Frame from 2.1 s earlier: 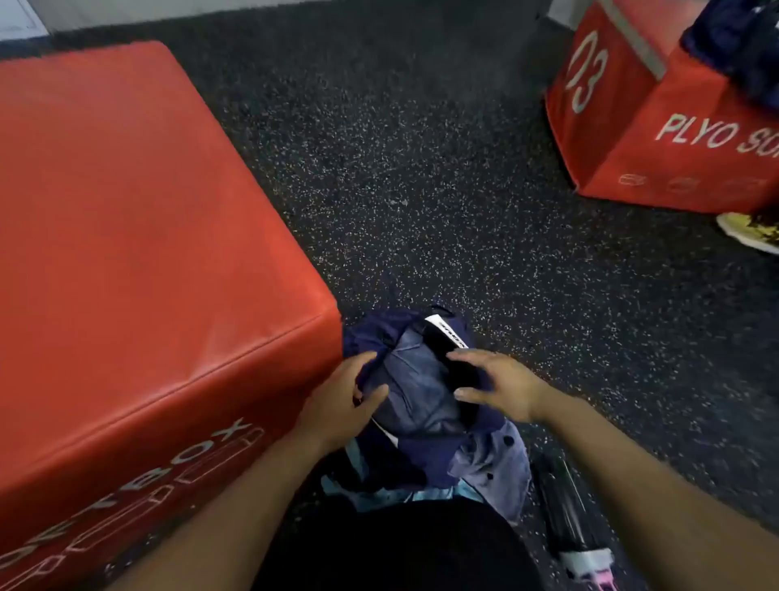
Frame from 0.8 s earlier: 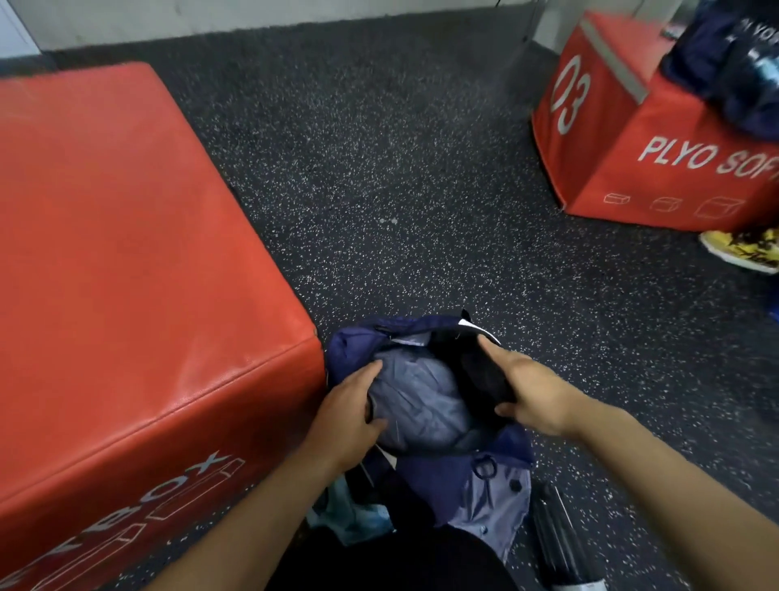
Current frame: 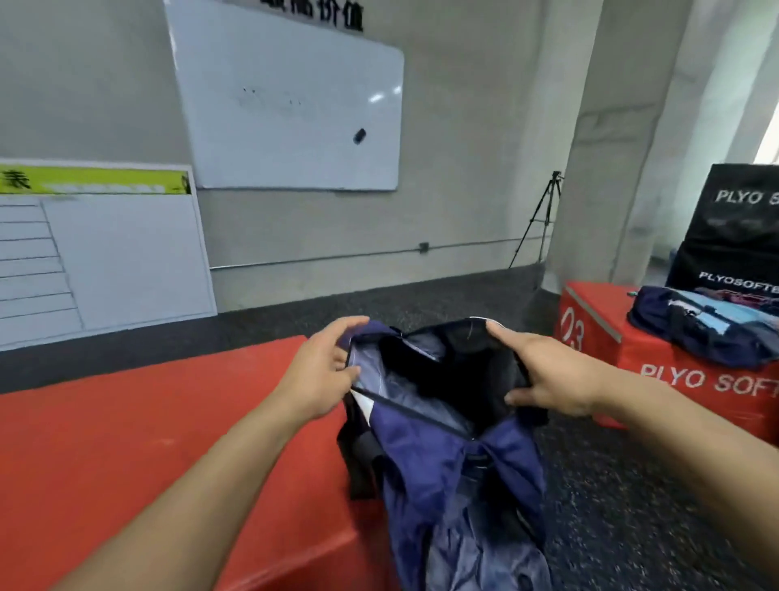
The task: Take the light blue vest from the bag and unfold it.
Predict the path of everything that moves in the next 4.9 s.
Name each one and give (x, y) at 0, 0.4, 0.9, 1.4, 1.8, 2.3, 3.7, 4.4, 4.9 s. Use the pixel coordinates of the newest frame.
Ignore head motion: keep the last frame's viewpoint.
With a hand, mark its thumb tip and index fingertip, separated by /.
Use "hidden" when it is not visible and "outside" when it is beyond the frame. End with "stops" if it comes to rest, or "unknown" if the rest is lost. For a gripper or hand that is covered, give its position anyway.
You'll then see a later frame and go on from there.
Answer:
navy duffel bag: (444, 451) (195, 424) outside outside outside outside (3, 461) stops
left hand: (351, 374)/(370, 326) (56, 330)/(80, 271) outside outside outside outside (393, 535)/(397, 503) (422, 590)/(423, 560) outside/(421, 565)
right hand: (504, 402)/(489, 315) (283, 339)/(250, 267) outside outside outside outside (463, 575)/(464, 526) outside outside

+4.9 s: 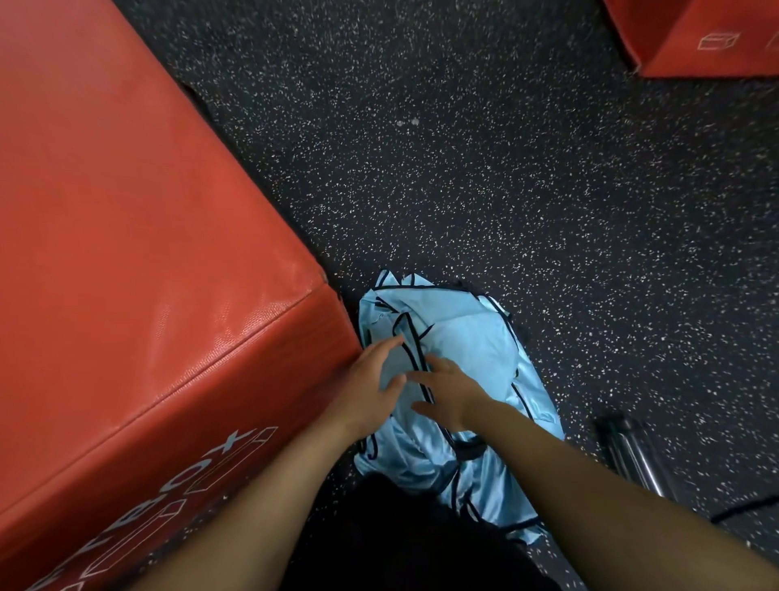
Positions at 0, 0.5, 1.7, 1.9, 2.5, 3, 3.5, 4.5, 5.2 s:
light blue vest with black trim: (448, 372) (438, 388) hidden hidden hidden hidden hidden hidden hidden
right hand: (412, 403)/(406, 368) (416, 363)/(413, 353) unknown

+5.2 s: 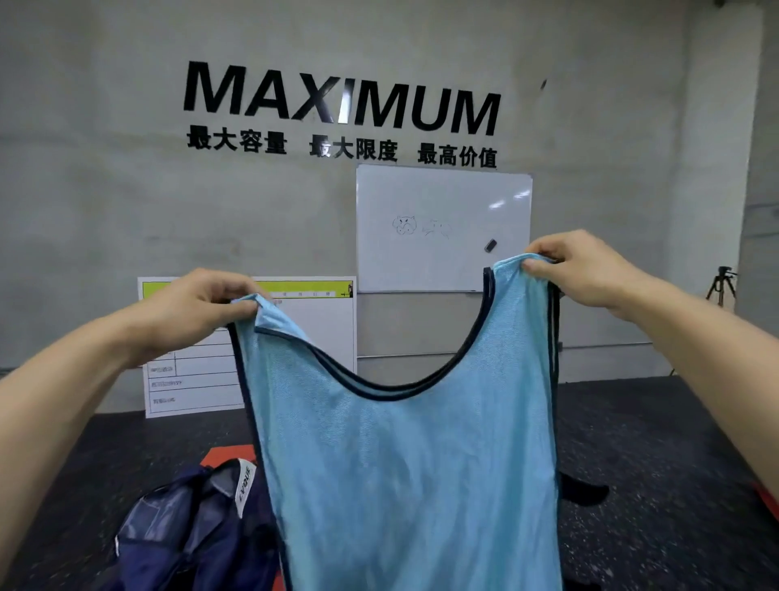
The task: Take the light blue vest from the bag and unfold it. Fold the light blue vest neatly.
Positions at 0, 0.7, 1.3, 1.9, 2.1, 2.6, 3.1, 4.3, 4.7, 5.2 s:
light blue vest with black trim: (411, 487) (406, 586) outside outside outside outside outside outside outside (381, 583)
left hand: (274, 303)/(273, 314) (262, 378)/(294, 382) (291, 449)/(313, 448) (324, 472)/(323, 467) (328, 545)/(322, 543) (356, 545)/(353, 532) (321, 531)/(307, 515) (331, 567)/(311, 554) (332, 518)/(321, 510) (328, 494)/(320, 502)
right hand: (522, 262)/(523, 275) (520, 348)/(503, 360) (445, 438)/(422, 442) (408, 482)/(408, 469) (424, 539)/(424, 526) (393, 524)/(391, 507) (425, 511)/(432, 497) (434, 546)/(439, 525) (427, 510)/(430, 497) (432, 498)/(430, 484)

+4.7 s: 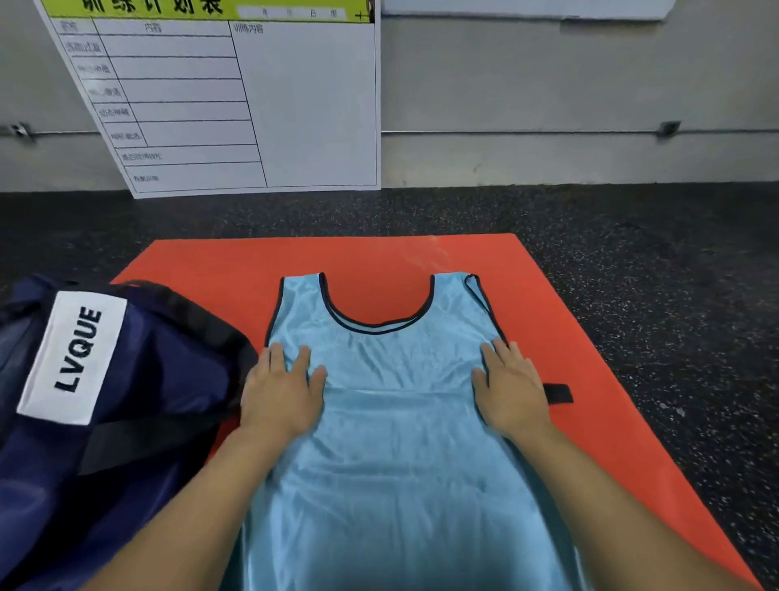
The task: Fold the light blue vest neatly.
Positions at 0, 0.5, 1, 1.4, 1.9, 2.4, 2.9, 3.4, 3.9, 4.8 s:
light blue vest with black trim: (396, 433) (397, 424) (415, 403) (415, 403) (415, 403) (415, 403) (415, 403) (410, 400) (419, 439) (423, 435)
left hand: (317, 367)/(302, 348) (314, 325)/(305, 332) (404, 343)/(392, 312) (367, 409)/(350, 381) (399, 506)/(382, 465) outside/(286, 511) outside (243, 571)/(244, 571) (231, 534)/(235, 534) (253, 514)/(277, 492)
right hand: (479, 365)/(485, 341) (487, 342)/(484, 318) (431, 339)/(431, 315) (441, 396)/(452, 373) (432, 490)/(438, 465) (601, 566)/(569, 462) outside/(597, 582) (594, 523)/(593, 534) (624, 535)/(616, 490) (612, 503)/(590, 499)

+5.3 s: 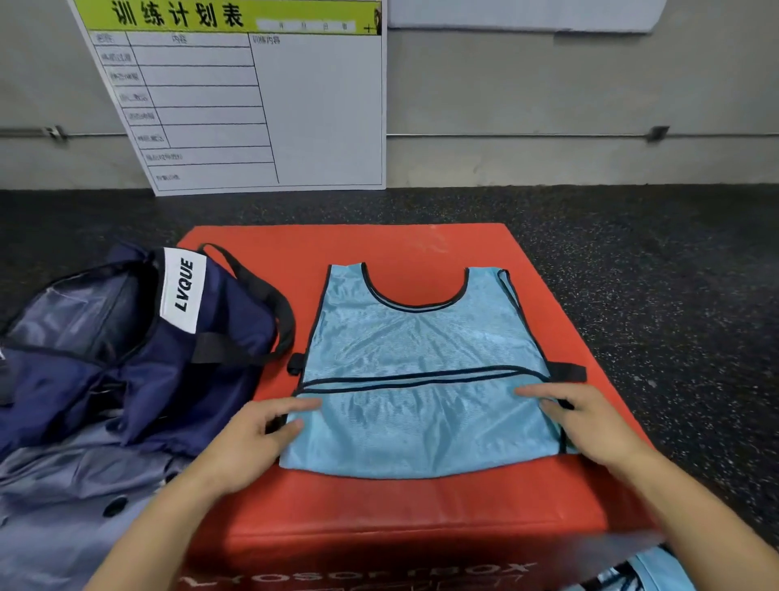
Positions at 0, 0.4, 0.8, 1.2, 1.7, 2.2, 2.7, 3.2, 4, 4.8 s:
light blue vest with black trim: (420, 380) (422, 377) (424, 419) (425, 432) (418, 399) (415, 382) (415, 377) (415, 377) (415, 377) (429, 379)
left hand: (301, 422)/(323, 407) (303, 443)/(315, 397) (287, 507)/(300, 445) (282, 480)/(296, 444) (292, 361)/(311, 329) (310, 334)/(319, 305) (388, 353)/(386, 334) (377, 351)/(364, 328) (364, 384)/(345, 354) (347, 335)/(325, 312)
right hand: (540, 402)/(518, 393) (543, 443)/(527, 391) (570, 501)/(542, 434) (581, 513)/(551, 437) (545, 392)/(534, 332) (517, 349)/(510, 306) (401, 345)/(399, 323) (442, 340)/(452, 322) (439, 366)/(443, 337) (519, 339)/(525, 325)

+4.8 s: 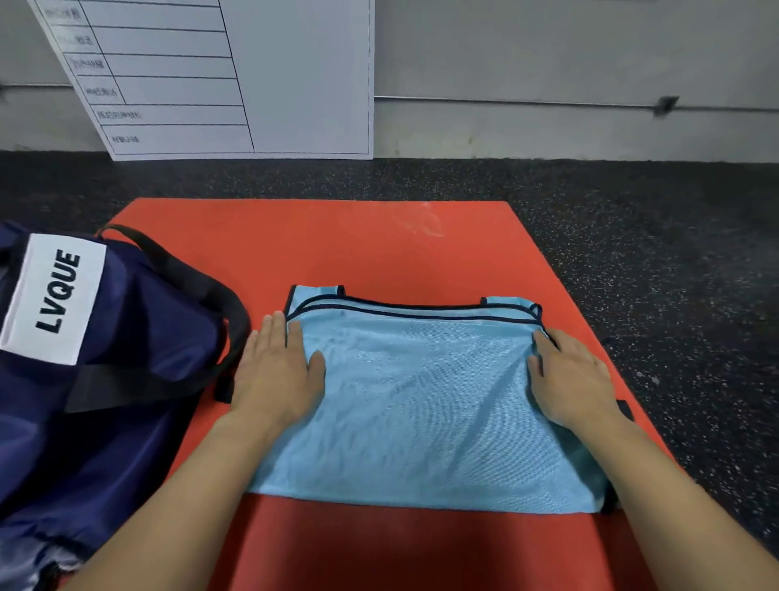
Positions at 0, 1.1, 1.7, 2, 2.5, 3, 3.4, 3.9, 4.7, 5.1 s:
light blue vest with black trim: (420, 402) (460, 441) (407, 376) (396, 363) (396, 368) (396, 368) (396, 368) (394, 376) (405, 414) (406, 411)
left hand: (316, 348)/(290, 316) (321, 434)/(287, 404) (329, 286)/(316, 265) (351, 283)/(336, 253) (323, 443)/(331, 382) (262, 533)/(295, 471) (289, 499)/(306, 467) (284, 503)/(283, 500) (273, 442)/(288, 469) (265, 418)/(289, 439)
right hand: (532, 353)/(537, 333) (507, 404)/(505, 358) (353, 388)/(346, 349) (384, 369)/(383, 334) (434, 427)/(439, 372) (480, 516)/(470, 432) (513, 492)/(492, 456) (496, 481)/(494, 472) (512, 428)/(506, 415) (556, 374)/(508, 374)

